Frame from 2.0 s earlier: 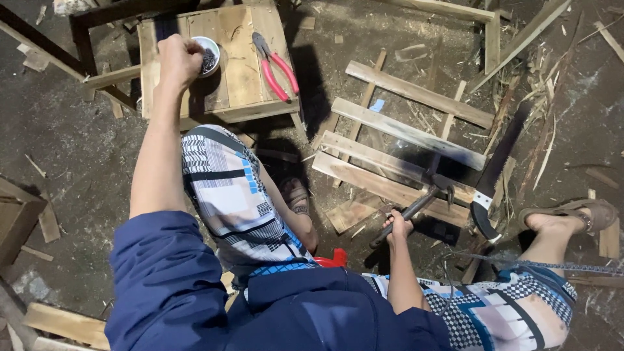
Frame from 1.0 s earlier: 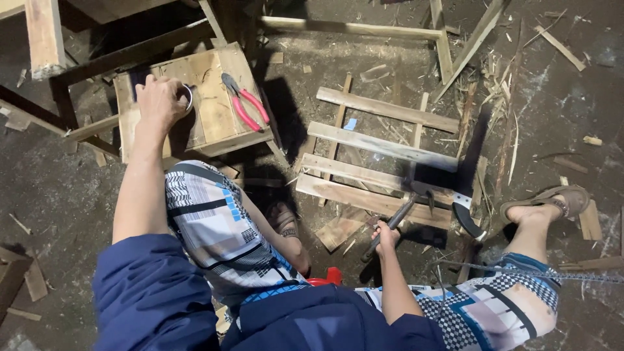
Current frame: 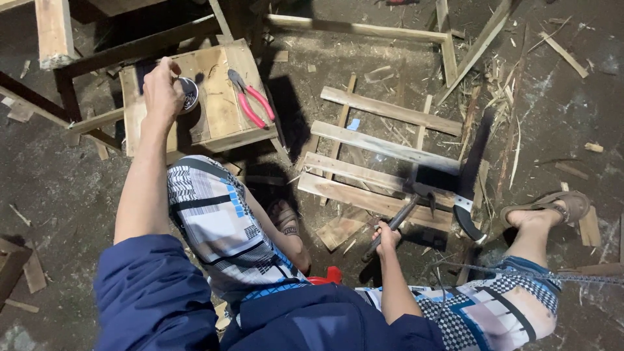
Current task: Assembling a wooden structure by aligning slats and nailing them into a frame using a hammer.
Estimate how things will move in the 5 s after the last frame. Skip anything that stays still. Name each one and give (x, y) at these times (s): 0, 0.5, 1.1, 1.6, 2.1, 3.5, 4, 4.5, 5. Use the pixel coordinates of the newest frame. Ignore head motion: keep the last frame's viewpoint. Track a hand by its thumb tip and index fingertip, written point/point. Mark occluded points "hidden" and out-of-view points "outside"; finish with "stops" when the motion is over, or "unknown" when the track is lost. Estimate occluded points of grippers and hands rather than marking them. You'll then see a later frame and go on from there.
black-handled claw hammer: (398, 219) (398, 219) (398, 219) (399, 217) (398, 216) (398, 232) (391, 229) (392, 228) (387, 227)
slatted wooden frame: (383, 156) (383, 156) (383, 156) (383, 156) (383, 156) (383, 156) (383, 156) (371, 160) (364, 162)
small bunch of nails: (177, 76) (190, 68) (196, 71) hidden hidden hidden hidden hidden hidden
left hand: (172, 85)/(175, 72) (187, 56)/(191, 48) (190, 51)/(197, 51) (253, 58)/(250, 62) (310, 112)/(310, 114) (305, 143)/(308, 142) (300, 121)/(299, 122) (301, 116)/(301, 116) (364, 125)/(362, 126)
right hand: (383, 221)/(384, 225) (384, 220)/(386, 225) (385, 220)/(385, 225) (386, 218)/(386, 222) (384, 219)/(382, 223) (375, 238)/(377, 244) (372, 238)/(374, 243) (373, 239)/(373, 244) (365, 235)/(366, 240)

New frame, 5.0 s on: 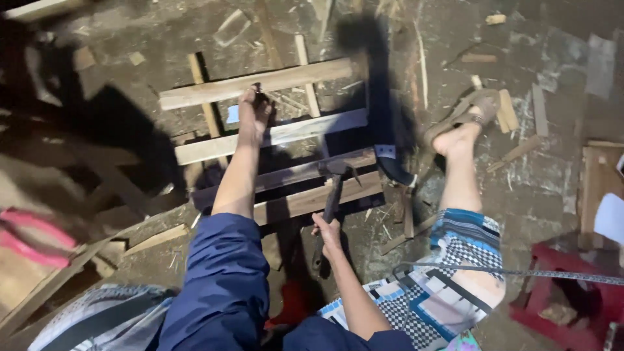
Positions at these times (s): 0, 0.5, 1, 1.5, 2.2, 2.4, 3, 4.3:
black-handled claw hammer: (331, 207) (333, 205) (340, 214) (387, 257) (393, 293) stops
slatted wooden frame: (273, 144) (272, 143) (274, 130) (278, 133) (283, 132) (289, 141) (289, 133) (288, 133)
left hand: (252, 86)/(251, 86) (265, 88)/(268, 85) (255, 163)/(256, 160) (207, 204)/(209, 203) (225, 206)/(225, 205) (233, 208)/(233, 206) (213, 204)/(212, 200) (195, 214)/(200, 209)
right hand: (314, 214)/(317, 217) (312, 213)/(315, 216) (319, 197)/(329, 193) (362, 200)/(374, 202) (376, 205)/(397, 206) (354, 189)/(357, 189) (375, 174)/(374, 169) (399, 184)/(399, 169)

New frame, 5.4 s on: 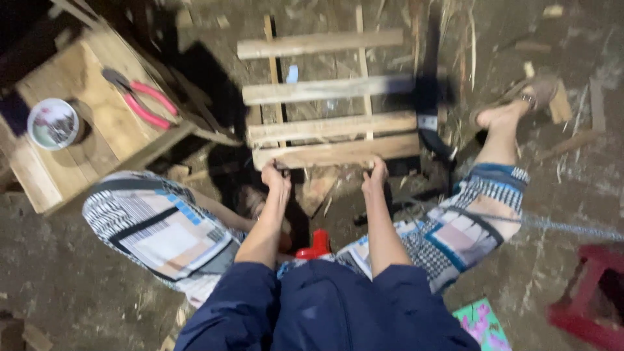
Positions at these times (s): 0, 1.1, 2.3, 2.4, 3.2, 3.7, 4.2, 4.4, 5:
left hand: (272, 159)/(270, 162) (268, 147)/(265, 143) (260, 163)/(260, 161) (260, 163)/(262, 162) (296, 148)/(299, 145) (343, 151)/(342, 141) (318, 143)/(314, 136) (296, 138)/(293, 133) (285, 109)/(271, 91)
right hand: (373, 154)/(375, 157) (377, 154)/(380, 159) (381, 159)/(379, 165) (382, 158)/(380, 164) (380, 166)/(380, 168) (344, 132)/(341, 129) (349, 142)/(348, 146) (361, 145)/(357, 149) (356, 151)/(353, 154)

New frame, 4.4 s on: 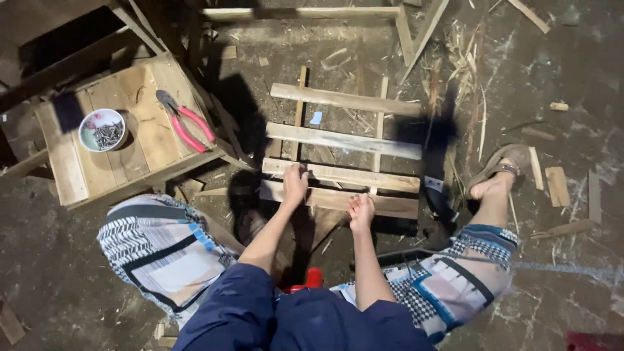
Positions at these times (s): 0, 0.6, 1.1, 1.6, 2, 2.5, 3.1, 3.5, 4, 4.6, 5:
left hand: (307, 173)/(304, 168) (301, 145)/(291, 126) (315, 103)/(320, 115) (318, 101)/(328, 109) (346, 180)/(339, 162) (342, 189)/(341, 182) (273, 186)/(275, 187) (278, 182)/(276, 182) (283, 180)/(285, 181) (276, 189)/(279, 186) (278, 189)/(281, 188)
right hand: (366, 191)/(362, 194) (361, 196)/(357, 198) (359, 202)/(356, 205) (358, 207)/(354, 209) (357, 203)/(354, 203) (346, 194)/(348, 179) (378, 211)/(379, 214) (368, 200)/(372, 203) (373, 195)/(376, 198) (366, 204)/(368, 208) (359, 206)/(369, 209)

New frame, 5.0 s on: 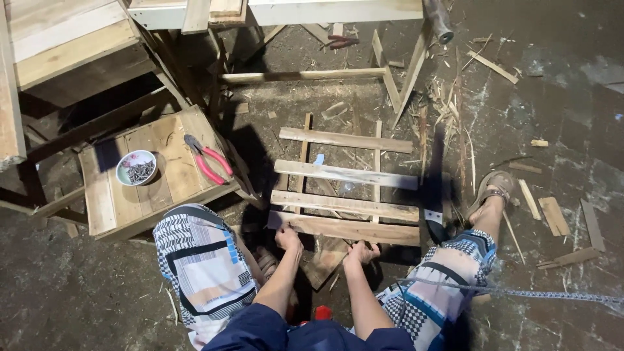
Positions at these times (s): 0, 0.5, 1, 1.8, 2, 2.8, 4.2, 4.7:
black-handled claw hammer: (403, 288) (403, 288) (405, 286) (407, 285) (402, 279) (396, 279) (392, 279) (389, 277)
long loose wooden slat: hidden hidden hidden hidden hidden hidden (43, 197) (375, 180)
left hand: (284, 224)/(287, 223) (294, 213)/(297, 217) (314, 189)/(312, 187) (276, 156)/(274, 149) (193, 153)/(187, 148) (118, 154)/(108, 153) (21, 215)/(42, 166) (277, 178)/(287, 173)
right hand: (363, 240)/(373, 243) (369, 243)/(374, 242) (401, 275)/(406, 278) (407, 271)/(411, 277) (400, 270)/(409, 273) (395, 270)/(398, 272) (401, 270)/(409, 279) (452, 207)/(420, 183)

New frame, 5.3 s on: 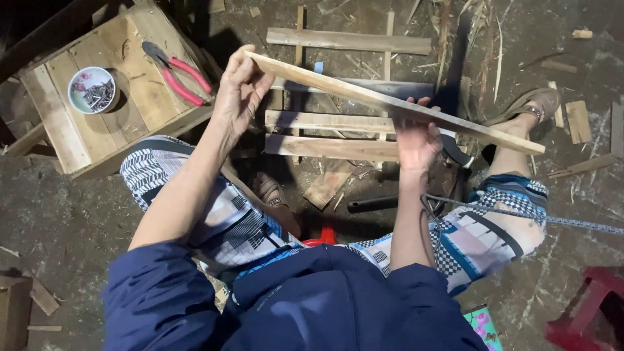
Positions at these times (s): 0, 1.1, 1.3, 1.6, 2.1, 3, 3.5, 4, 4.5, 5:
long loose wooden slat: (393, 102) (379, 143) (378, 141) (373, 142) (361, 111) (353, 72) (355, 58) stops
left hand: (249, 60)/(251, 49) (280, 122)/(272, 117) (280, 122)/(272, 118) (279, 122)/(272, 119) (263, 93)/(260, 92) (262, 90)/(259, 86) (257, 88)/(255, 82) (267, 100)/(248, 90) (283, 133)/(273, 131) (264, 137)/(261, 134)
right hand: (431, 127)/(438, 110) (400, 141)/(392, 144) (401, 141)/(393, 143) (400, 145)/(391, 147) (393, 127)/(389, 130) (375, 93)/(371, 101) (403, 117)/(405, 111) (419, 140)/(425, 132) (420, 160)/(433, 154) (416, 157)/(430, 157)

